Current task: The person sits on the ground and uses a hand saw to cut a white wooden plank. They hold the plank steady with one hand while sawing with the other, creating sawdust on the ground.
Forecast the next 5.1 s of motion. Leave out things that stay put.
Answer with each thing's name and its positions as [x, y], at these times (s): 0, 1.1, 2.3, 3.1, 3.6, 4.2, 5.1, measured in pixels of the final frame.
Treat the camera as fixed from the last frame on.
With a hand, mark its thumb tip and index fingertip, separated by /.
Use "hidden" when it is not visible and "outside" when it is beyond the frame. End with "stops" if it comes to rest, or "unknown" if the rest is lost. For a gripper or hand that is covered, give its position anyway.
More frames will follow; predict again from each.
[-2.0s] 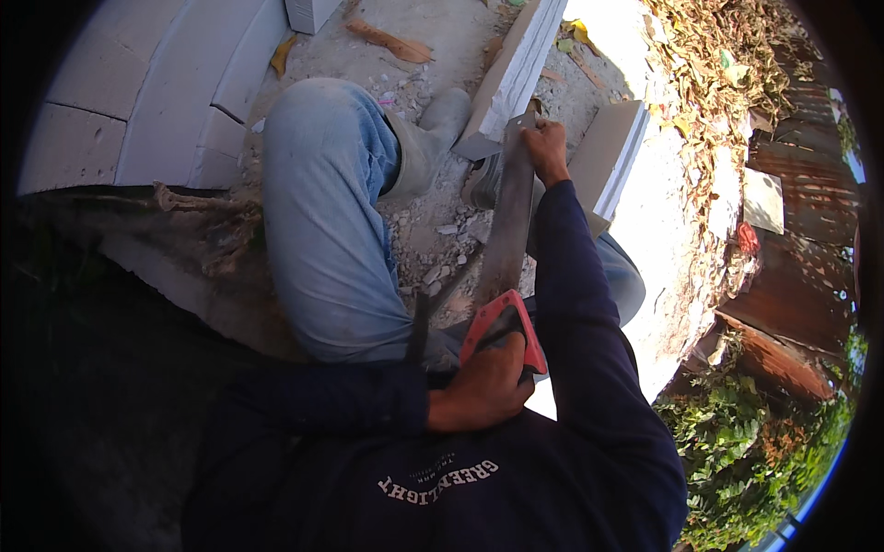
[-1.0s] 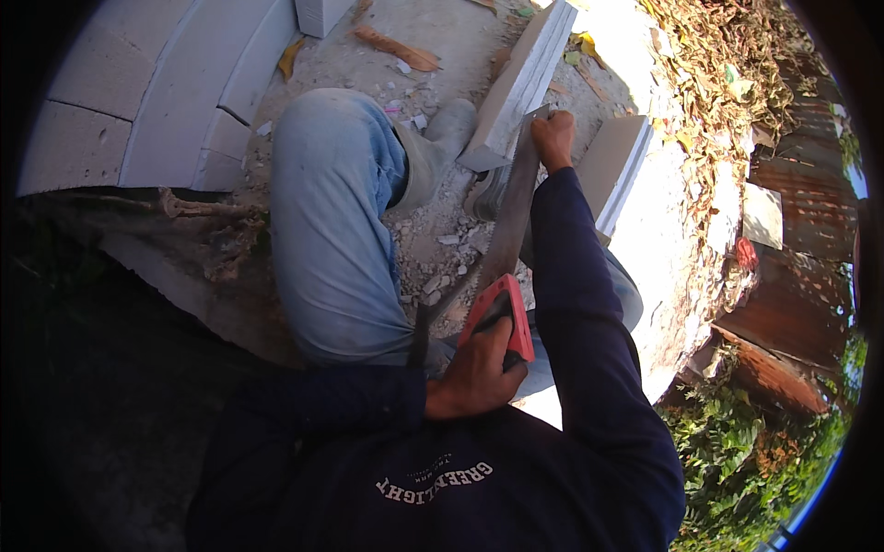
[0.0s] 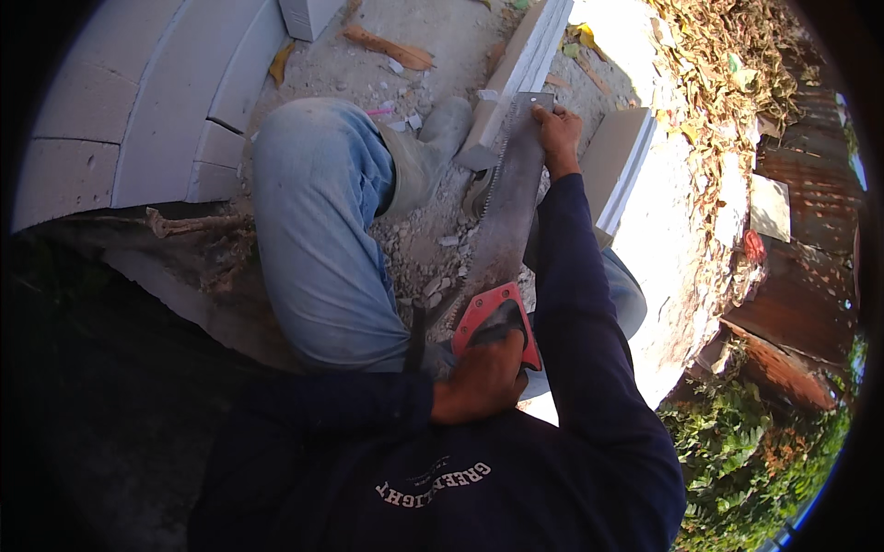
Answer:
hand saw with red handle: [503, 237] [508, 232] [517, 220] [516, 201] [517, 202] [515, 189] [512, 193]
left hand: [519, 371]/[511, 351] [523, 355]/[515, 336] [534, 340]/[527, 324] [530, 318]/[523, 290] [523, 324]/[516, 305] [526, 322]/[519, 305] [523, 311]/[518, 295]
right hand: [535, 109]/[536, 116] [533, 115]/[532, 117] [537, 103]/[537, 104] [547, 88]/[550, 95] [542, 95]/[546, 104] [549, 72]/[550, 81] [546, 94]/[546, 101]

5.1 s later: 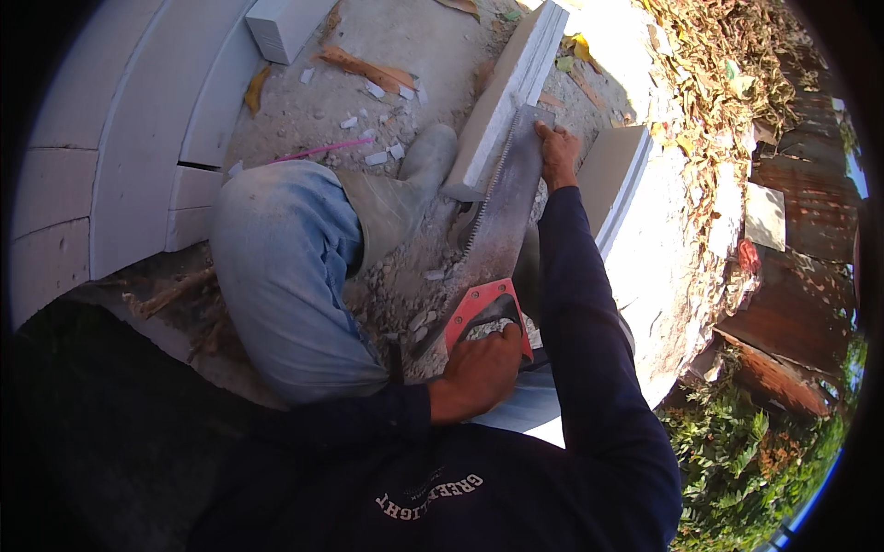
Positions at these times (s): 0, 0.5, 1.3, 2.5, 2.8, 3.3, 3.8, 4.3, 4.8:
hand saw with red handle: [500, 235] [504, 227] [506, 222] [510, 219] [517, 216] [515, 212] [512, 211] [521, 196] [522, 189]
left hand: [508, 361]/[503, 346] [518, 359]/[509, 341] [525, 347]/[516, 330] [521, 347]/[512, 332] [528, 346]/[520, 328] [525, 340]/[516, 320] [516, 329]/[511, 315] [531, 320]/[521, 300] [534, 307]/[526, 292]
right hand: [541, 120]/[541, 127] [542, 106]/[542, 111] [542, 103]/[546, 111] [540, 104]/[544, 116] [550, 101]/[552, 108] [546, 96]/[556, 110] [544, 97]/[546, 105] [556, 87]/[561, 95] [548, 80]/[556, 90]

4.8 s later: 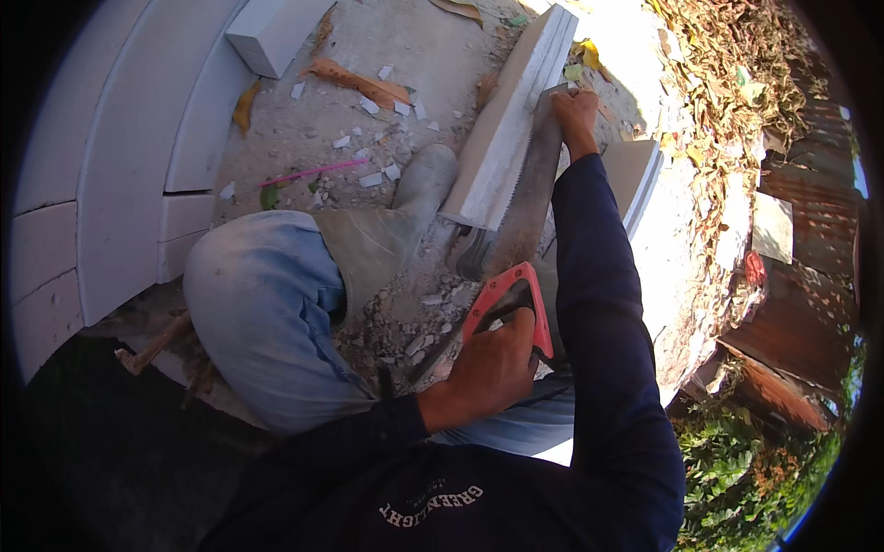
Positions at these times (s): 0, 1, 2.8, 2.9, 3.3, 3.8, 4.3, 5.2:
hand saw with red handle: [524, 221] [532, 211] [531, 186] [531, 185] [516, 183] [533, 180] [537, 178] [539, 173]
left hand: [530, 352]/[522, 338] [539, 339]/[528, 322] [541, 307]/[527, 286] [541, 306]/[527, 284] [519, 303]/[517, 286] [544, 298]/[531, 280] [548, 293]/[533, 274] [552, 291]/[543, 271]
right hand: [555, 95]/[563, 106] [572, 87]/[577, 100] [572, 74]/[575, 82] [571, 75]/[573, 82] [566, 82]/[567, 93] [572, 70]/[575, 76] [575, 65]/[579, 75] [573, 59]/[577, 71]

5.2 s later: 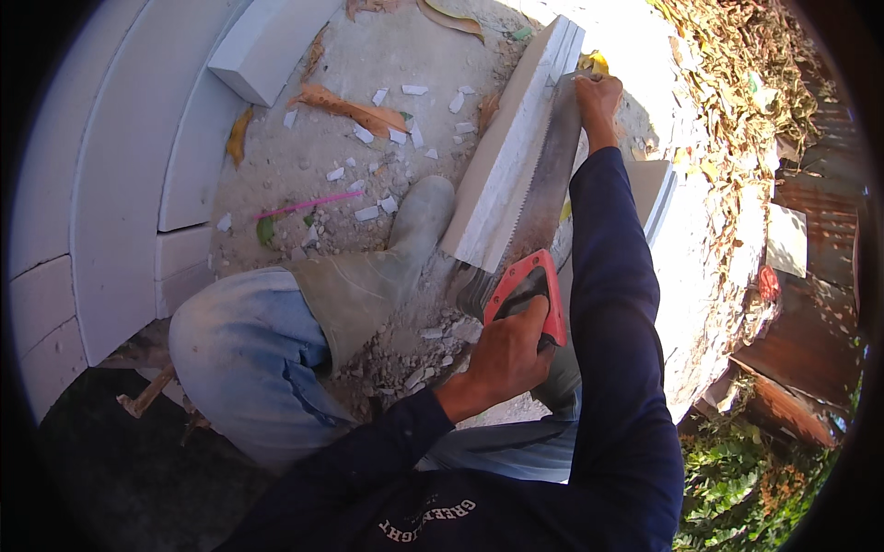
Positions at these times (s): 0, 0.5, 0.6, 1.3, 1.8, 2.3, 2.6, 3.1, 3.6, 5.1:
hand saw with red handle: [541, 208] [545, 201] [544, 200] [529, 197] [543, 189] [546, 184] [536, 183] [538, 171] [464, 142] [525, 245]
long white grooved plank: [512, 141] [512, 141] [512, 141] [512, 141] [512, 141] [512, 141] [512, 141] [512, 141] [537, 139] [494, 207]
left hand: [549, 340]/[540, 321] [547, 330]/[539, 309] [546, 328]/[537, 306] [541, 333]/[538, 315] [548, 318]/[541, 299] [554, 309]/[544, 287] [549, 309]/[545, 290] [551, 310]/[546, 294] [430, 345]/[420, 336] [512, 385]/[508, 370]
right hand: [580, 75]/[584, 89] [589, 72]/[592, 84] [588, 74]/[590, 85] [579, 84]/[582, 91] [592, 68]/[596, 75] [585, 68]/[588, 77] [570, 64]/[573, 70] [608, 41]/[597, 48] [486, 179]/[550, 162] [566, 132]/[585, 126]

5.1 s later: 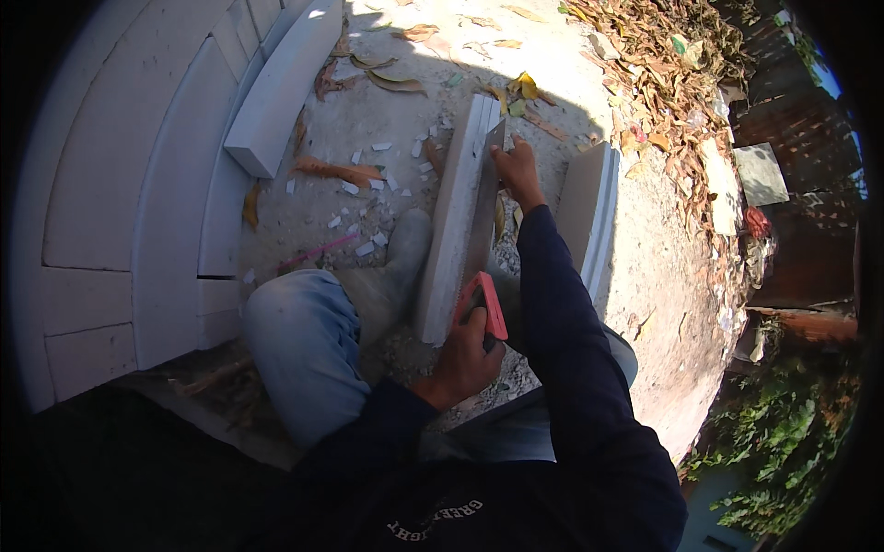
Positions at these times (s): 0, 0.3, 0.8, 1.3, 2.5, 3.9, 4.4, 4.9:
hand saw with red handle: [482, 235] [482, 239] [486, 240] [476, 243] [482, 219] [489, 215] [487, 210] [491, 201]
left hand: [499, 339]/[491, 327] [500, 334]/[493, 322] [501, 341]/[499, 324] [489, 354]/[487, 343] [499, 317]/[490, 303] [510, 310]/[495, 296] [508, 298]/[497, 287] [506, 295]/[496, 280]
right hand: [495, 145]/[511, 137] [492, 153]/[501, 135] [493, 143]/[499, 142] [498, 136]/[502, 139] [496, 125]/[503, 128] [502, 121]/[508, 122] [496, 120]/[502, 122] [508, 105]/[513, 112]

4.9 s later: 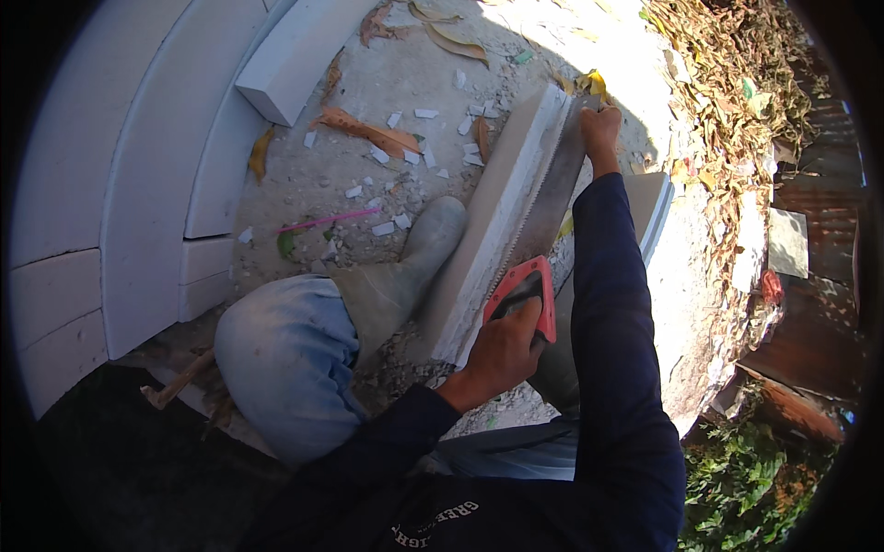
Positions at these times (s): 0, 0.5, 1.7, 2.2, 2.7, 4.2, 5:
hand saw with red handle: [544, 215] [540, 211] [516, 201] [534, 208] [537, 211] [537, 215] [522, 212]
left hand: [540, 335]/[535, 318] [544, 324]/[534, 306] [510, 308]/[495, 304] [534, 301]/[524, 287] [533, 311]/[522, 303] [535, 313]/[528, 300] [522, 306]/[516, 299]
right hand: [583, 107]/[586, 116] [569, 104]/[577, 110] [584, 125]/[575, 134] [564, 129]/[571, 113] [566, 133]/[576, 111] [562, 134]/[575, 114] [559, 127]/[572, 115]

